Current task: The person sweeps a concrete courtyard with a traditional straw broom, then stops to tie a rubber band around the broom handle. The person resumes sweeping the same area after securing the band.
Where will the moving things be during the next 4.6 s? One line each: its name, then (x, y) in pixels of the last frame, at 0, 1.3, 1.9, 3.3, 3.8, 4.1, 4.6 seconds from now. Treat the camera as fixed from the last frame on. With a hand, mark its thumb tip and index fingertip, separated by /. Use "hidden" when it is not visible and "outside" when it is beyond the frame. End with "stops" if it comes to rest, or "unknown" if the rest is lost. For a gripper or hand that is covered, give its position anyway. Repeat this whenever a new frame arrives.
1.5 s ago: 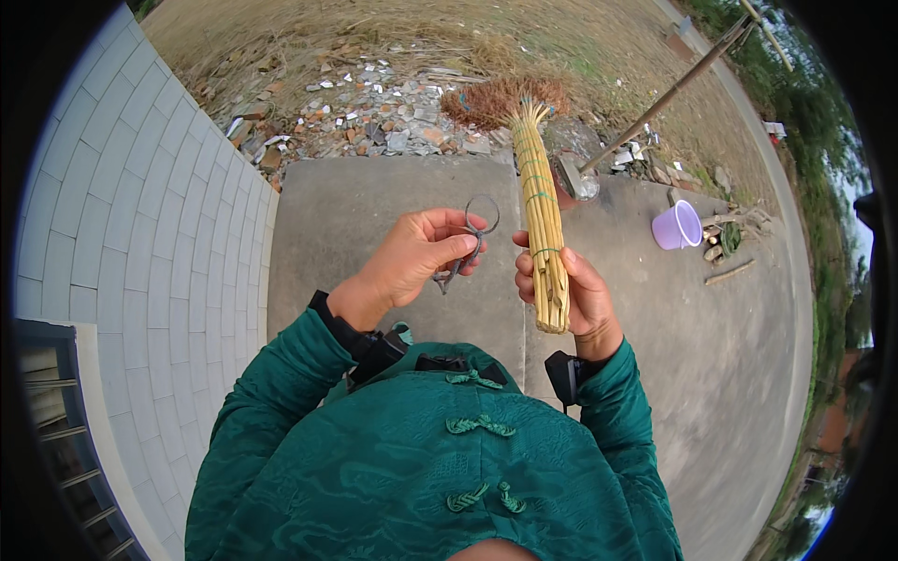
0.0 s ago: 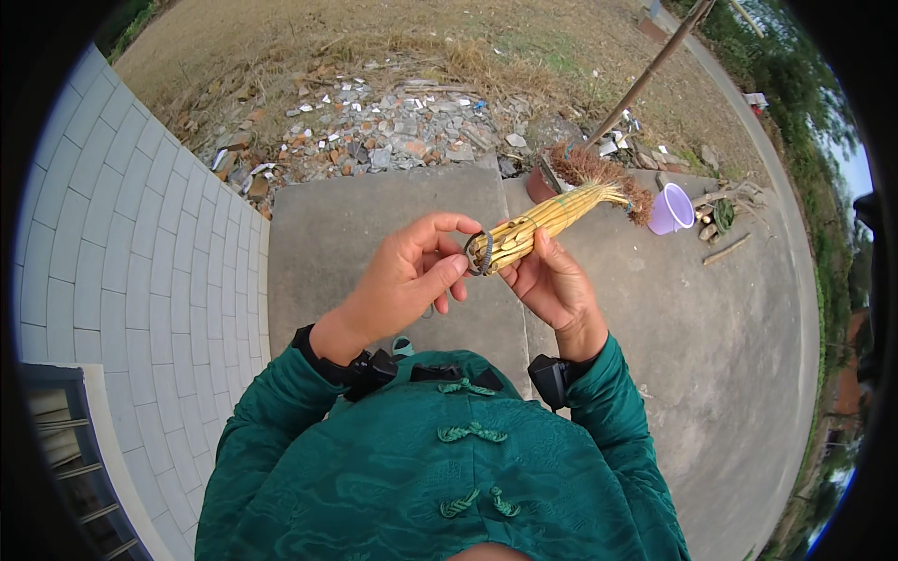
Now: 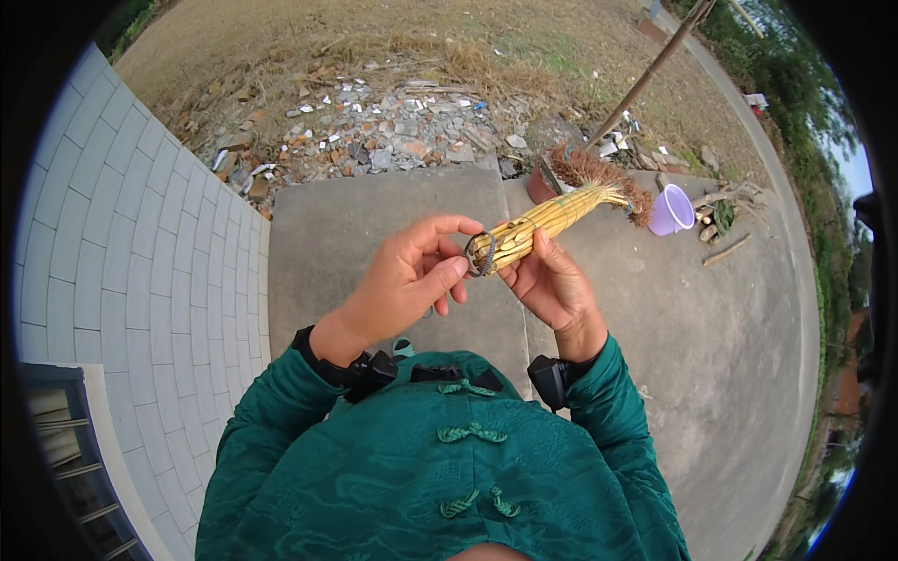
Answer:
straw broom: (564, 212) (461, 262) (430, 326) (430, 339) stops
grey rubber band: (480, 252) (456, 254) (448, 337) (441, 363) stops
left hand: (459, 265)/(476, 233) (477, 282)/(479, 243) (454, 346)/(450, 324) (431, 362)/(429, 364) (437, 366)/(436, 357) (437, 366)/(436, 357) (435, 365)/(433, 365)
right hand: (545, 229)/(515, 214) (486, 239)/(451, 257) (457, 334)/(454, 331) (449, 361)/(448, 362) (452, 356)/(449, 355) stops

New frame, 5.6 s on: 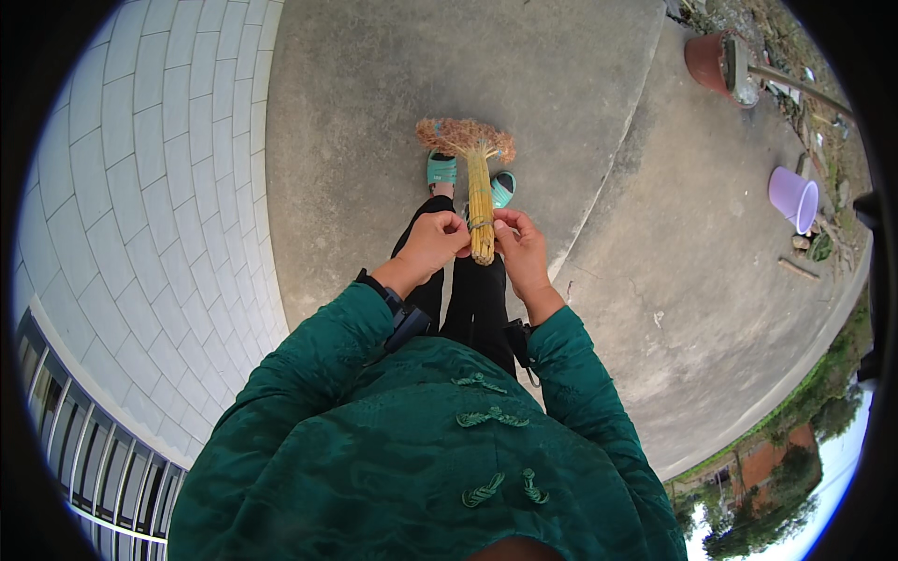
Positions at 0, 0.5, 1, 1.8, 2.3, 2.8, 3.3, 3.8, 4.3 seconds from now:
straw broom: (478, 184) (480, 194) (501, 205) hidden hidden hidden hidden hidden hidden
grey rubber band: (477, 224) (479, 245) (506, 243) hidden hidden hidden hidden hidden hidden
left hand: (470, 234)/(468, 236) (472, 253)/(467, 255) (488, 255)/(487, 253) unknown
right hand: (496, 222)/(493, 212) (488, 229)/(493, 213) (522, 228)/(509, 208) unknown

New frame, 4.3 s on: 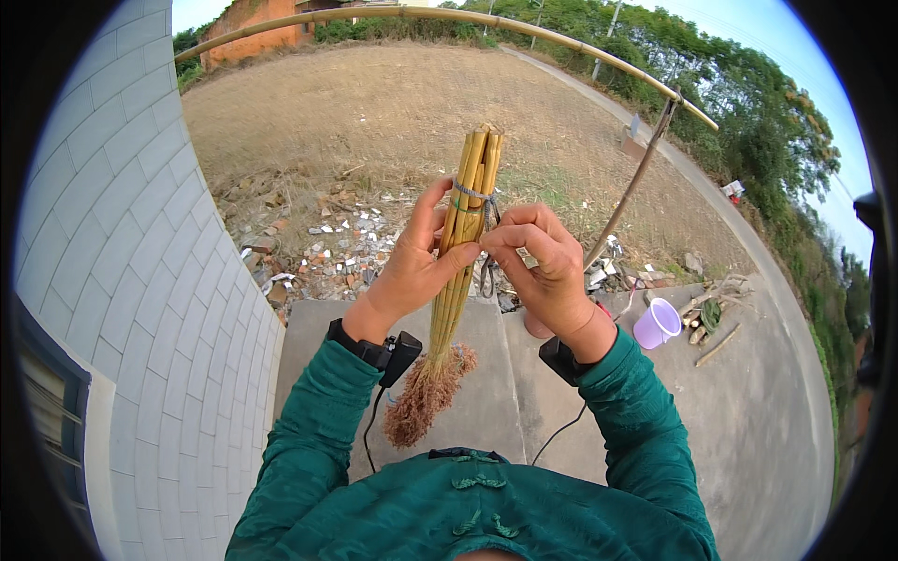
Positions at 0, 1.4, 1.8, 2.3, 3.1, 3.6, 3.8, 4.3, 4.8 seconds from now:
straw broom: (453, 285) (451, 304) (450, 321) (447, 311) (465, 277) (463, 283) (460, 284) (479, 294) (484, 280)
grey rubber band: (490, 210) (489, 235) (492, 239) (501, 229) (497, 251) (498, 261) (495, 258) (495, 278) (471, 355)
left hand: (476, 249)/(449, 177) (469, 272)/(446, 198) (488, 280)/(463, 208) (488, 272)/(457, 202) (492, 285)/(467, 220) (492, 290)/(467, 228) (489, 291)/(459, 234) (499, 310)/(480, 260) (482, 314)/(477, 260)
right hand: (494, 245)/(493, 239) (508, 230)/(511, 217) (505, 241)/(502, 226) (497, 293)/(483, 284) (513, 251)/(513, 238) (511, 257)/(518, 249) (504, 260)/(507, 250) (517, 254)/(484, 229) (477, 279)/(486, 236)

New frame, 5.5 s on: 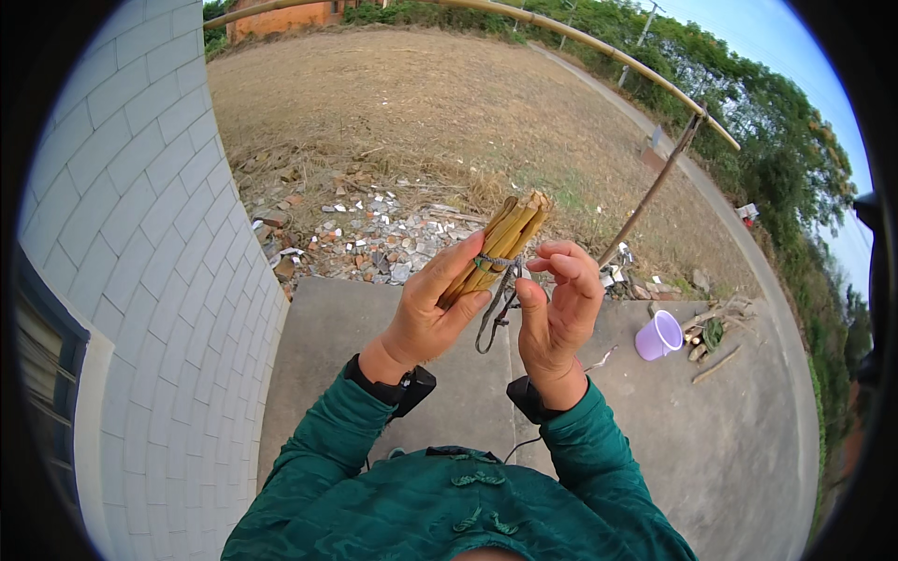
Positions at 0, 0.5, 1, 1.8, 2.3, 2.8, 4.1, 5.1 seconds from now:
straw broom: (473, 278) (463, 273) (455, 275) (461, 279) (477, 268) (451, 304) (487, 281) (480, 293)
grey rubber band: (508, 278) (491, 274) (482, 275) (487, 283) (485, 298) (488, 298) hidden hidden
left hand: (485, 295)/(476, 238) (482, 282)/(463, 236) (481, 279)/(460, 246) (488, 287)/(468, 248) (469, 274)/(481, 230) (475, 266)/(492, 241) (501, 294)/(487, 261) (505, 305)/(492, 283)
right hand: (510, 275)/(541, 250) (501, 279)/(507, 259) (508, 272)/(508, 263) (504, 294)/(500, 280) (480, 222)/(490, 176) (474, 200)/(478, 184) (514, 199)/(516, 197) (494, 216)/(494, 210)

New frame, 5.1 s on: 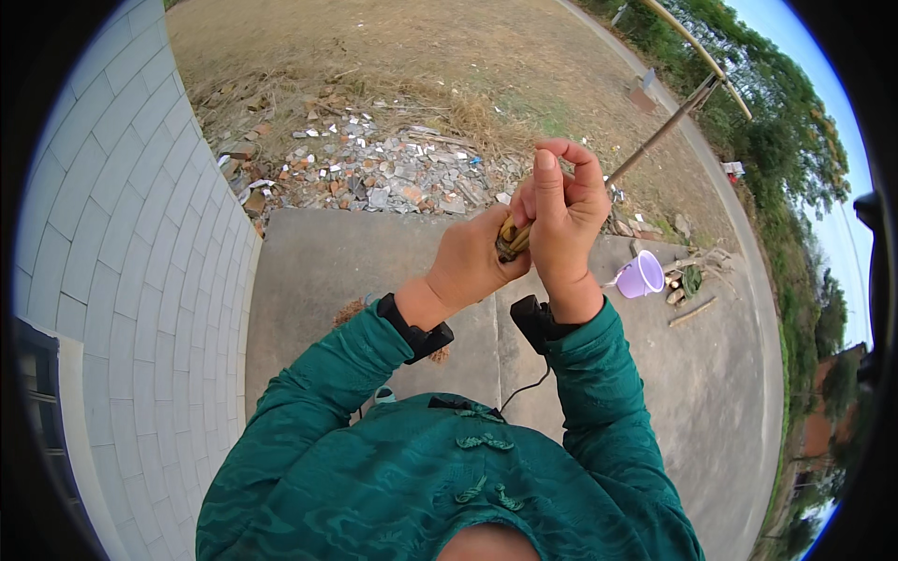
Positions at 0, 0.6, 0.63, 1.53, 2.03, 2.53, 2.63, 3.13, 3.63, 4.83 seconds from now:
straw broom: (511, 243) (528, 248) (527, 250) (528, 269) (503, 254) (488, 249) (484, 252) (490, 312) (542, 260) (521, 189)
grey rubber band: hidden hidden hidden (530, 272) (508, 282) (508, 262) (506, 266) (493, 323) (552, 268) (526, 210)
left hand: (532, 254)/(517, 227) (549, 267)/(545, 224) (551, 268)/(546, 223) (541, 283)/(556, 240) (504, 247)/(521, 235) (510, 271)/(507, 244) (503, 277)/(502, 247) (501, 340)/(506, 312) (538, 287)/(554, 254) (539, 211)/(542, 196)
right hand: (543, 157)/(540, 148) (571, 160)/(544, 157) (579, 159)/(548, 159) (669, 213)/(599, 212) (617, 158)/(555, 164) (580, 136)/(532, 152) (576, 141)/(529, 157) (591, 247)/(554, 251) (655, 220)/(635, 216) (593, 120)/(580, 128)

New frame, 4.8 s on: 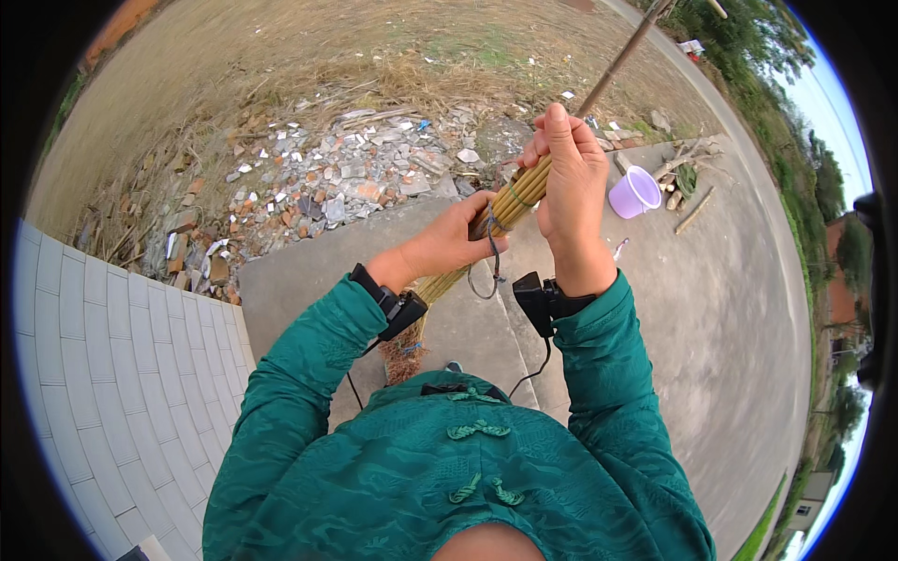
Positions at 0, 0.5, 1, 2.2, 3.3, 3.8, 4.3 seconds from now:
straw broom: (477, 236) (466, 252) (454, 268) (461, 245) (472, 260) (500, 261) (523, 314)
grey rubber band: (492, 245) (487, 245) (470, 243) (488, 218) (513, 239) (514, 236) (516, 313)
left hand: (509, 246)/(507, 215) (504, 221)/(515, 212) (477, 207)/(522, 215) (504, 227)/(518, 197) (459, 235)/(472, 229) (501, 230)/(503, 234) (510, 316)/(514, 312)
right hand: (556, 108)/(538, 122) (566, 119)/(557, 130) (560, 116)/(559, 115) (589, 111)/(592, 92) (589, 217)/(567, 194) (550, 209)/(539, 194) (542, 291)/(512, 312)

